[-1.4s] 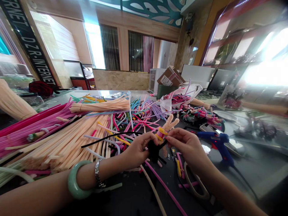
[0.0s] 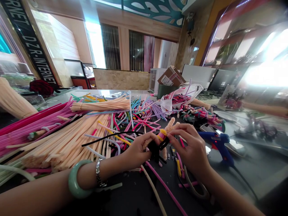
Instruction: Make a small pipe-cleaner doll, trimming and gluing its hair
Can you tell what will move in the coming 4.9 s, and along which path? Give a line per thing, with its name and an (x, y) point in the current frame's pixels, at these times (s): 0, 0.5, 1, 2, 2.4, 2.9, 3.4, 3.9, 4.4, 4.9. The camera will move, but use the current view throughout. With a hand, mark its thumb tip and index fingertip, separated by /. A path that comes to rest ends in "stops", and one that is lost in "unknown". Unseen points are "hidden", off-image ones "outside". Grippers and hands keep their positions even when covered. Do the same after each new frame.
left hand: (158, 153)/(159, 146) (160, 150)/(157, 143) (160, 151)/(156, 141) (153, 151)/(158, 142) (151, 150)/(157, 141) (154, 149)/(157, 141) (152, 150)/(157, 141) (159, 150)/(156, 138) (158, 154)/(159, 143) (153, 155)/(159, 144)
right hand: (171, 135)/(169, 134) (170, 145)/(159, 142) (164, 145)/(158, 141) (164, 144)/(161, 149) (163, 146)/(161, 146) (165, 138)/(164, 143) (170, 132)/(167, 140) (157, 163)/(161, 140) (166, 143)/(167, 139) (169, 137)/(169, 138)

